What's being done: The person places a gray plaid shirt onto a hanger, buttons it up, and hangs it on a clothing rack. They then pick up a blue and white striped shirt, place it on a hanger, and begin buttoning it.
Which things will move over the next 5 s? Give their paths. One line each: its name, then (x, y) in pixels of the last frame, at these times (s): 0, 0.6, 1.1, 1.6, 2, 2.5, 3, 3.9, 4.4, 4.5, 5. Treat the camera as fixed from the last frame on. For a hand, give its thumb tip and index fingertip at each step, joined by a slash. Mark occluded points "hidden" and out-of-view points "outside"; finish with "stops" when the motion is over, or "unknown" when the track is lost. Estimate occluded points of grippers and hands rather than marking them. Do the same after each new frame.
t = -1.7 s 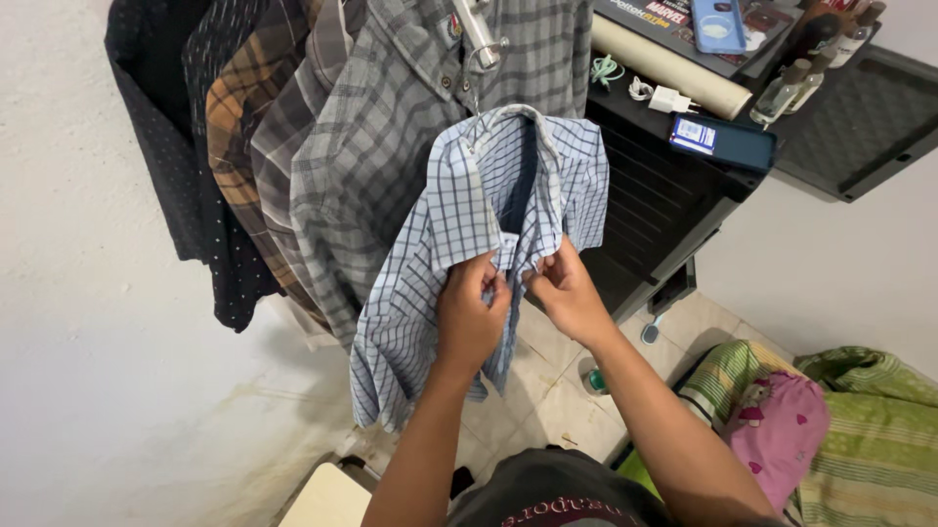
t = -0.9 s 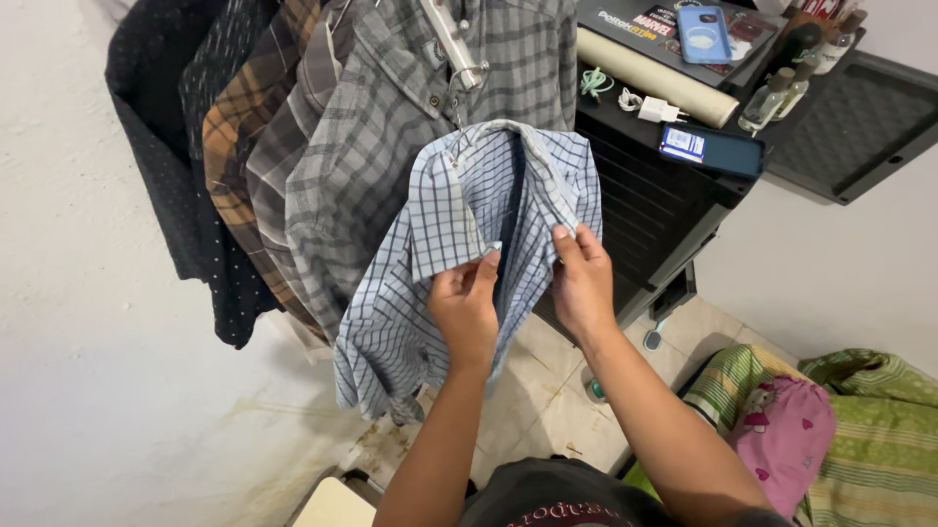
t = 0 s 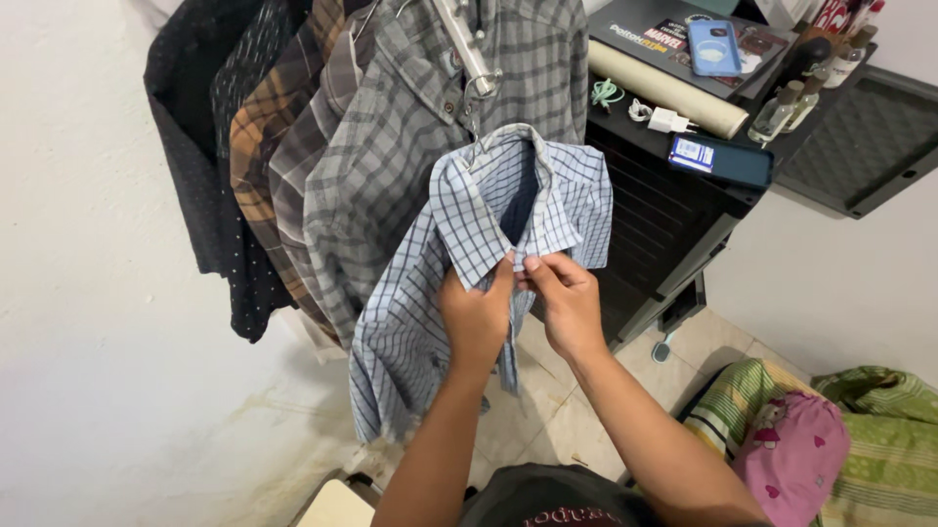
left hand: (509, 256)/(498, 252) (506, 256)/(495, 251) (500, 257)/(499, 258) (497, 257)/(491, 258) (494, 257)/(485, 255) (501, 263)/(487, 257) (505, 274)/(495, 249) (496, 259)/(487, 248) (492, 261)/(482, 250) stops
right hand: (533, 259)/(525, 262) (517, 265)/(517, 261) (517, 261)/(510, 259) (511, 263)/(508, 261) (510, 269)/(505, 265) (507, 262)/(504, 263) (508, 257)/(501, 260) (507, 256)/(500, 254) (507, 258)/(500, 255) (504, 258)/(500, 257) (498, 297)/(504, 284)

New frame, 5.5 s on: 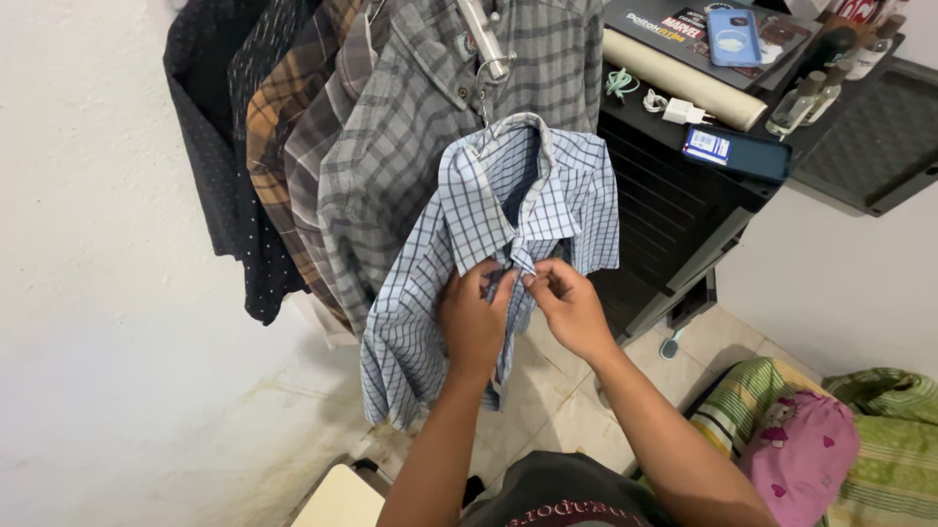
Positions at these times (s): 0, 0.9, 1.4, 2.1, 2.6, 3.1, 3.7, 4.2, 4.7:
left hand: (512, 273)/(492, 264) (500, 256)/(485, 259) (505, 286)/(498, 277) (505, 286)/(503, 274) (505, 288)/(504, 281) (511, 286)/(503, 276) (503, 283)/(499, 278) stops
right hand: (527, 281)/(526, 280) (529, 288)/(528, 287) (519, 290)/(520, 288) (521, 292)/(515, 286) (524, 293)/(520, 283) (519, 291)/(520, 277) (512, 284)/(514, 273) (523, 275)/(521, 275) (509, 307)/(519, 290)

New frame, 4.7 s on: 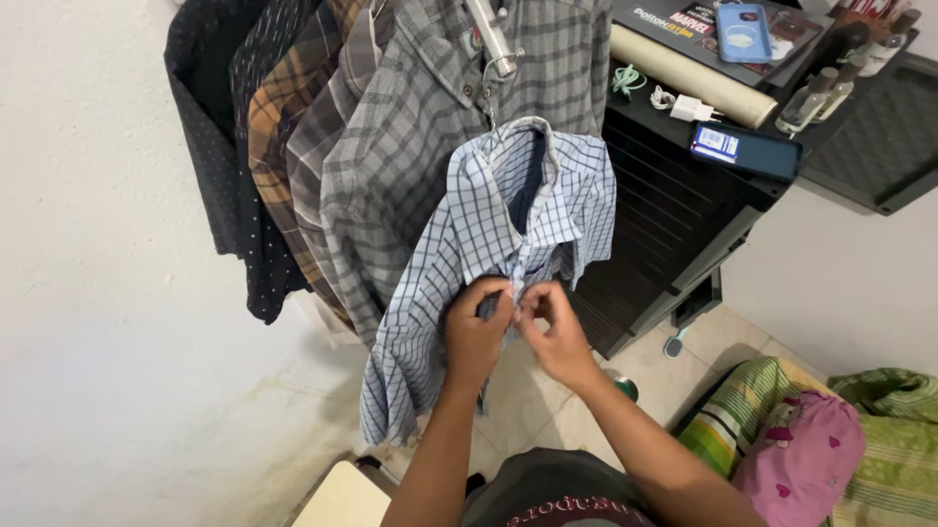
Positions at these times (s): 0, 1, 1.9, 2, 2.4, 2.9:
left hand: (509, 295)/(508, 287) (515, 316)/(502, 300) (503, 322)/(498, 316) (500, 321)/(499, 314) (513, 325)/(509, 319) (509, 322)/(507, 313)
right hand: (514, 313)/(524, 296) (534, 314)/(531, 314) (520, 324)/(519, 318) (520, 321)/(517, 318) (525, 315)/(531, 310) (522, 324)/(524, 319)

